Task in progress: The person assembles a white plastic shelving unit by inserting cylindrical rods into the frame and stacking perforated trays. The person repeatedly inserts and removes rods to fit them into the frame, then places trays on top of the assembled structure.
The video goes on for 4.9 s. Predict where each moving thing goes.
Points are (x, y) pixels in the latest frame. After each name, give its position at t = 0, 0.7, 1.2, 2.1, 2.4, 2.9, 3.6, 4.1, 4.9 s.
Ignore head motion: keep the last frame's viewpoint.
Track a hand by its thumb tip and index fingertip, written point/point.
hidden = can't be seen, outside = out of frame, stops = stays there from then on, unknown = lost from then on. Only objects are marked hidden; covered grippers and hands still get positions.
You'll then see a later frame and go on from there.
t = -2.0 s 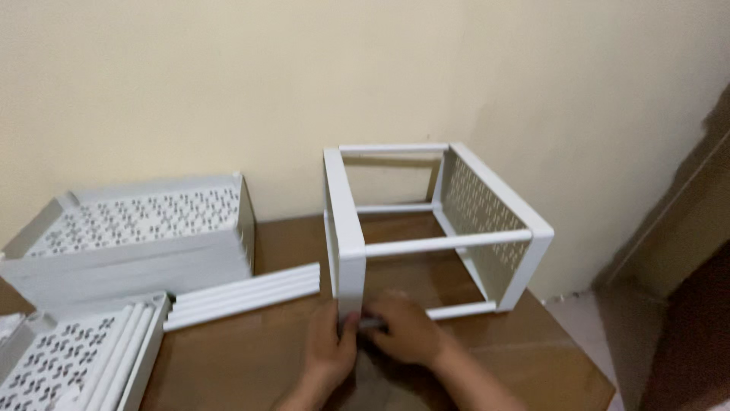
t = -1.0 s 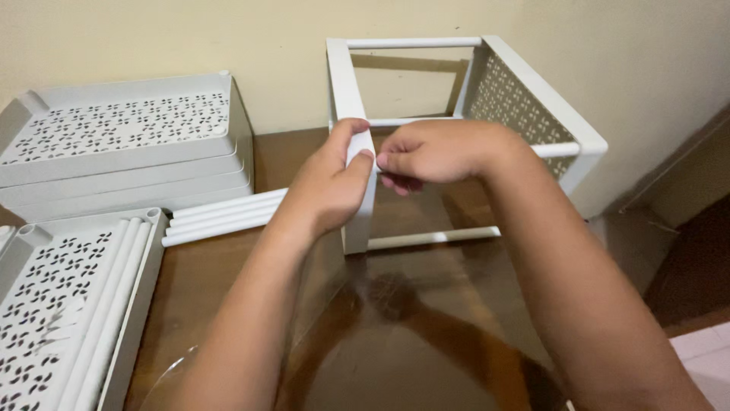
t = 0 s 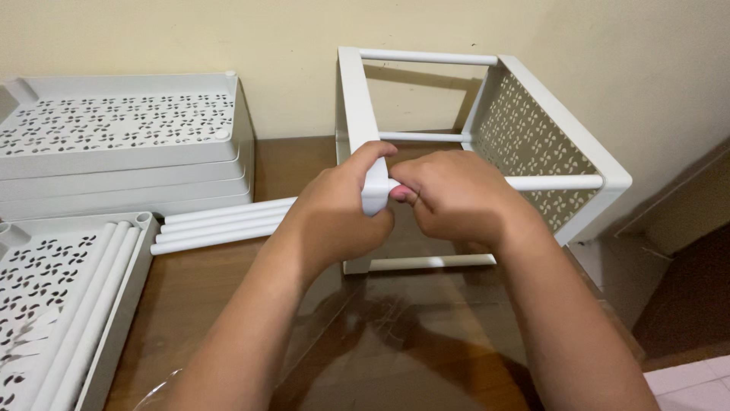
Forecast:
white perforated tray: (356, 137) (351, 135) (362, 141) (361, 149) (358, 156) (358, 161) (358, 153) (356, 146) (354, 135)
white shelf frame with four rods attached: (519, 148) (523, 152) (538, 156) (541, 156) (544, 157) (541, 155) (538, 157) (540, 153) (532, 150)
left hand: (382, 213)/(393, 152) (398, 209)/(388, 151) (394, 213)/(394, 156) (510, 181)/(470, 197) (509, 188)/(468, 196) (504, 190)/(467, 180) (502, 174)/(465, 201) (515, 188)/(459, 196) (490, 156)/(458, 189)
right hand: (407, 195)/(414, 201) (403, 194)/(406, 189) (410, 255)/(413, 253) (347, 257)/(360, 209) (342, 254)/(355, 213) (342, 252)/(357, 211) (338, 248)/(365, 195) (344, 248)/(355, 220) (338, 245)/(372, 199)

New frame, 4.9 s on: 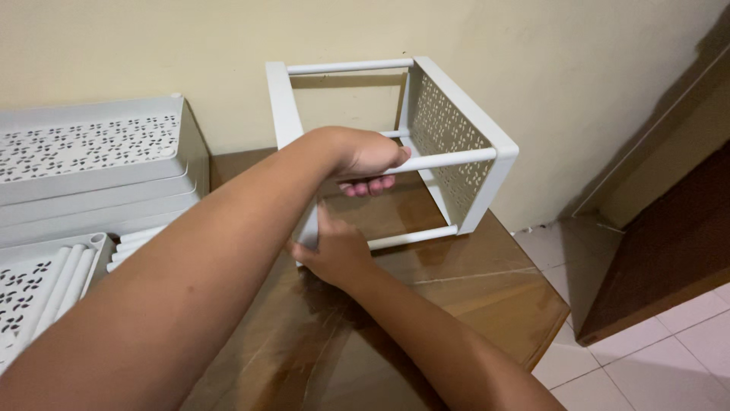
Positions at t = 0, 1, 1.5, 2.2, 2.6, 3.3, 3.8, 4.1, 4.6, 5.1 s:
white perforated tray: (291, 143) (290, 166) (280, 148) (276, 159) stops
white shelf frame with four rods attached: (439, 143) (440, 142) (433, 141) (429, 144) (428, 144) stops
left hand: (410, 151)/(385, 183) (416, 173)/(384, 174) (280, 166)/(271, 155) (300, 188)/(294, 185) (298, 189)/(292, 187) (296, 189)/(292, 187) (300, 191)/(289, 195) stops
right hand: (285, 243)/(315, 199) (293, 252)/(306, 223) (315, 254)/(326, 232) (319, 154)/(360, 194) (323, 156)/(358, 185) (332, 159)/(348, 179) (328, 179)/(348, 183) (319, 179)/(337, 196) (336, 191)/(339, 193) (315, 184)/(326, 182)

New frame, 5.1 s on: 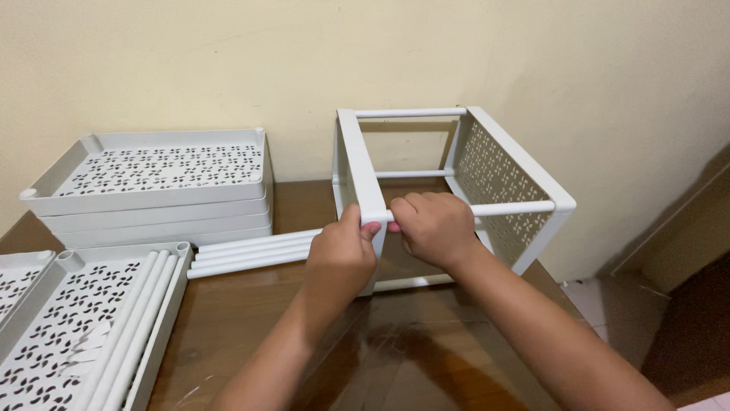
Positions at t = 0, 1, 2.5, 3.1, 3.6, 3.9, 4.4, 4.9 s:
white perforated tray: (357, 192) (356, 192) (298, 182) (270, 332) (298, 355) (308, 364) (291, 397) (291, 382)
left hand: (375, 223)/(363, 225) (372, 220)/(363, 222) (297, 288)/(298, 254) outside/(304, 410) outside outside outside outside/(243, 381)
right hand: (390, 216)/(402, 216) (388, 227)/(390, 221) (393, 272)/(370, 245) (405, 277)/(383, 232) (390, 297)/(400, 283) (416, 324)/(390, 278) (388, 311)/(397, 299) (347, 347)/(338, 316)

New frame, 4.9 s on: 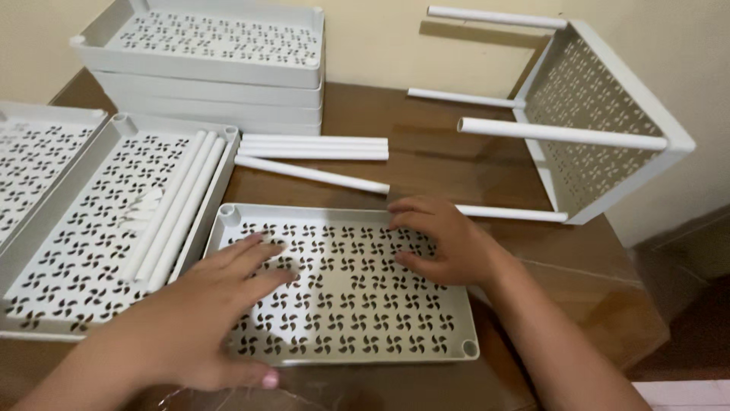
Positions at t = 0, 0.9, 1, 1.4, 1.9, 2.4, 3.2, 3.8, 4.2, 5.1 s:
white plastic rod: (313, 175) (324, 180) (323, 178) (320, 180) (326, 168) (336, 175) (325, 227) (330, 231) (333, 227) (339, 229)
left hand: (275, 383)/(296, 271) (336, 189)/(337, 168) (343, 186)/(341, 168) (329, 191)/(328, 177) (278, 179)/(272, 162) (265, 171)/(279, 162) (245, 225)/(249, 218) (256, 219)/(264, 218) (264, 229)/(278, 218) (301, 248)/(291, 217)
right hand: (398, 262)/(392, 230) (374, 193)/(375, 180) (374, 193)/(375, 181) (382, 191)/(375, 178) (399, 177)/(388, 166) (424, 187)/(417, 179) (414, 231)/(410, 225) (404, 235)/(405, 220) stops

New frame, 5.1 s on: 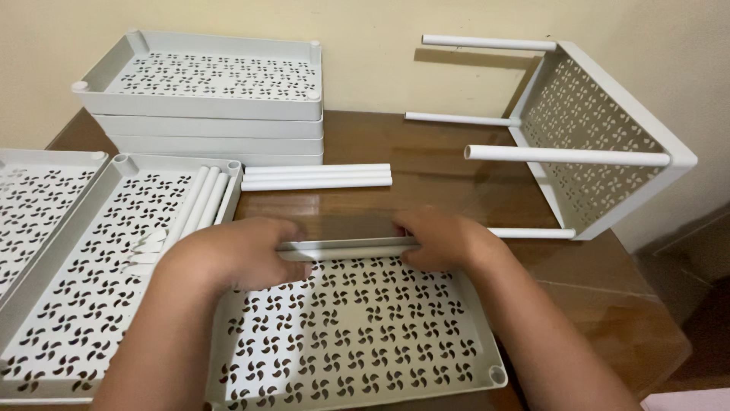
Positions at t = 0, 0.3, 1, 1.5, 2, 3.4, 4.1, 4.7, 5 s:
white perforated tray: (354, 317) (353, 314) (346, 299) stops
white plastic rod: (347, 252) (342, 249) (343, 238) stops
white plastic rod: (317, 184) (317, 184) (317, 184) (317, 187) (333, 188) (329, 250) (329, 250) (336, 246) (336, 246)
left hand: (310, 274)/(297, 242) (310, 274)/(302, 240) (327, 237)/(316, 223) (336, 233)/(322, 212) (320, 233)/(312, 201) (249, 241)/(250, 233) (258, 238)/(260, 213) (289, 223)/(283, 197) (321, 219)/(311, 193)
right hand: (406, 256)/(405, 238) (405, 252)/(404, 235) (389, 208)/(386, 184) (392, 208)/(386, 188) (397, 198)/(395, 189) (409, 261)/(408, 245) (395, 259)/(403, 247) (397, 203)/(398, 187) (397, 212)/(388, 178)

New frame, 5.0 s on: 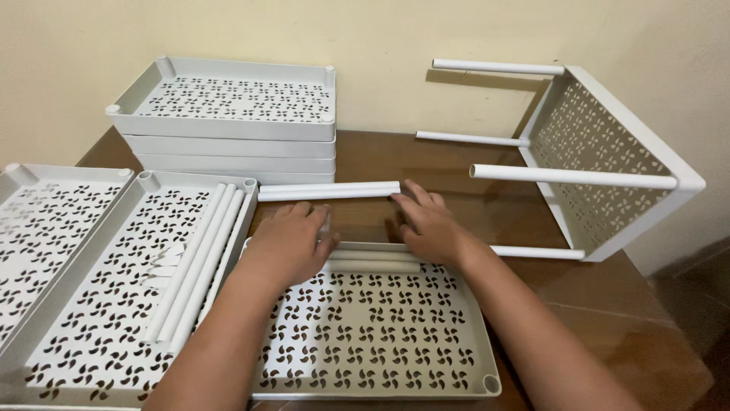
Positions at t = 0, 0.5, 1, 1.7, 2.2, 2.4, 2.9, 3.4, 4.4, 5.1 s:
white plastic rod: (328, 194) (332, 209) (336, 236) (343, 237) (345, 234) (347, 233) (340, 276) (339, 283) (350, 270) (350, 270)
left hand: (333, 238)/(323, 212) (323, 221)/(307, 192) (317, 225)/(299, 224) (319, 229)/(299, 229) (313, 234)/(301, 229) (311, 234)/(300, 226) (277, 278)/(287, 271) (276, 277)/(282, 268) (298, 259)/(299, 239) (334, 227)/(326, 212)
right hand: (407, 230)/(397, 197) (403, 226)/(393, 200) (402, 224)/(402, 224) (395, 233)/(406, 236) (394, 239)/(400, 233) (396, 237)/(397, 228) (388, 290)/(395, 273) (392, 297)/(392, 283) (398, 237)/(408, 236) (394, 229)/(393, 227)

